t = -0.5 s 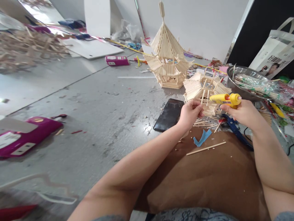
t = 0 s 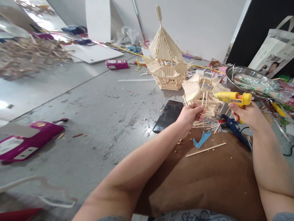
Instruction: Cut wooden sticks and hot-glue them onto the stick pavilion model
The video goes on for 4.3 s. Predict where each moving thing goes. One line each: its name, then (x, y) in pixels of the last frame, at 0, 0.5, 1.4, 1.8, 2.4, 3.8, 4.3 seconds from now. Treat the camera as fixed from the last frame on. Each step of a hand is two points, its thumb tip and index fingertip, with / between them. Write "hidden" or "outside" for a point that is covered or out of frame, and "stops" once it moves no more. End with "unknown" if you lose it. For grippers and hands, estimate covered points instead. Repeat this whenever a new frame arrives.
left hand: (204, 106)/(202, 109) (205, 105)/(204, 107) (206, 104)/(206, 107) (206, 103)/(205, 107) (204, 103)/(205, 107) (203, 103)/(208, 108) (203, 102)/(209, 107)

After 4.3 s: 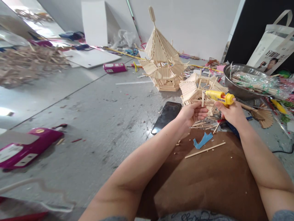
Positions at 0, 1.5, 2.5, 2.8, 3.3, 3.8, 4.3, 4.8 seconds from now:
yellow hot glue gun: (221, 97) (221, 97) (229, 94) (227, 94) (227, 94) (231, 92) (240, 93) (241, 93)
left hand: (201, 102)/(206, 107) (206, 107)/(206, 109) (206, 100)/(205, 103) (206, 100)/(205, 102) (206, 99)/(205, 103) (200, 112)/(198, 115) (186, 124)/(187, 124) (186, 123)/(187, 124)
right hand: (215, 103)/(222, 112) (215, 103)/(220, 111) (223, 99)/(225, 109) (221, 99)/(224, 109) (221, 99)/(224, 109) (226, 99)/(226, 104) (236, 97)/(234, 103) (237, 98)/(236, 103)

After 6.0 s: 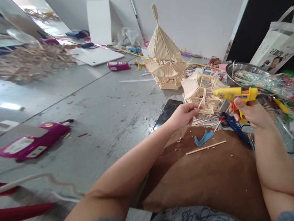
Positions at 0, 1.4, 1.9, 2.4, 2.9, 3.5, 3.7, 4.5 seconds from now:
yellow hot glue gun: (237, 95) (233, 97) (232, 98) (235, 95) (230, 97) (232, 96) (230, 96) (221, 97)
short wooden stick: (200, 104) (201, 104) (201, 104) (200, 102) (200, 103) (199, 99) (198, 98) (196, 98)
left hand: (199, 111)/(202, 112) (199, 111)/(204, 111) (200, 111)/(203, 111) (199, 109)/(204, 110) (200, 110)/(204, 110) (199, 105)/(196, 110) stops
right hand: (235, 99)/(233, 106) (229, 103)/(232, 110) (228, 105)/(232, 110) (231, 102)/(231, 106) (226, 104)/(227, 107) (228, 104)/(230, 108) (226, 105)/(229, 111) (214, 105)/(223, 111)

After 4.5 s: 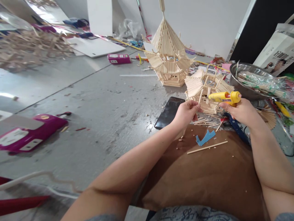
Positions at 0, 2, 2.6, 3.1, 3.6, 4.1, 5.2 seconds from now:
yellow hot glue gun: (226, 97) (234, 94) (231, 94) (228, 94) (225, 95) (225, 95) (234, 92)
short wooden stick: (200, 97) (207, 94) stops
left hand: (201, 105)/(199, 108) (207, 101)/(203, 104) (207, 101)/(203, 104) (207, 101)/(204, 104) (207, 101)/(205, 104) (206, 101)/(204, 104) (209, 103)/(208, 104)
right hand: (219, 105)/(227, 112) (229, 102)/(232, 107) (224, 101)/(230, 110) (221, 100)/(226, 109) (219, 100)/(223, 108) (219, 100)/(223, 108) (228, 97)/(231, 106)

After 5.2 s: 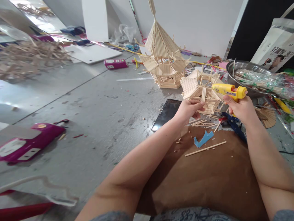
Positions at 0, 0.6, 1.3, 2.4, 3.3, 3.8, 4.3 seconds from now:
yellow hot glue gun: (230, 91) (229, 92) (230, 92) (236, 91) (237, 94) stops
left hand: (205, 103)/(205, 105) (206, 104)/(205, 106) (206, 103)/(206, 106) (188, 120)/(190, 121) (202, 108)/(202, 109) stops
right hand: (223, 97)/(227, 105) (222, 98)/(227, 106) (223, 98)/(228, 107) (230, 99)/(232, 103) (234, 100)/(235, 106) stops

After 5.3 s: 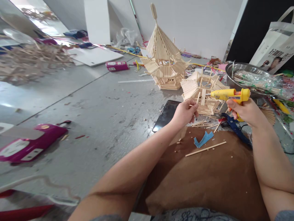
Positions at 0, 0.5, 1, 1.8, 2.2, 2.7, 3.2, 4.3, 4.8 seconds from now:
yellow hot glue gun: (232, 95) (220, 99) (219, 100) (222, 99) (225, 97) (225, 96) (223, 96) stops
left hand: (200, 105)/(197, 109) (197, 106)/(196, 108) (197, 106)/(196, 108) (198, 105)/(198, 108) (200, 104)/(199, 107) (200, 102)/(198, 106) (202, 101)/(199, 106) (202, 101)/(200, 106) (199, 99)/(199, 105)
right hand: (228, 104)/(228, 108) (214, 107)/(221, 113) (213, 107)/(219, 108) (216, 107)/(224, 113) (219, 105)/(228, 112) (219, 104)/(226, 111) (215, 101)/(221, 109) (214, 103)/(218, 108) (214, 102)/(222, 110)

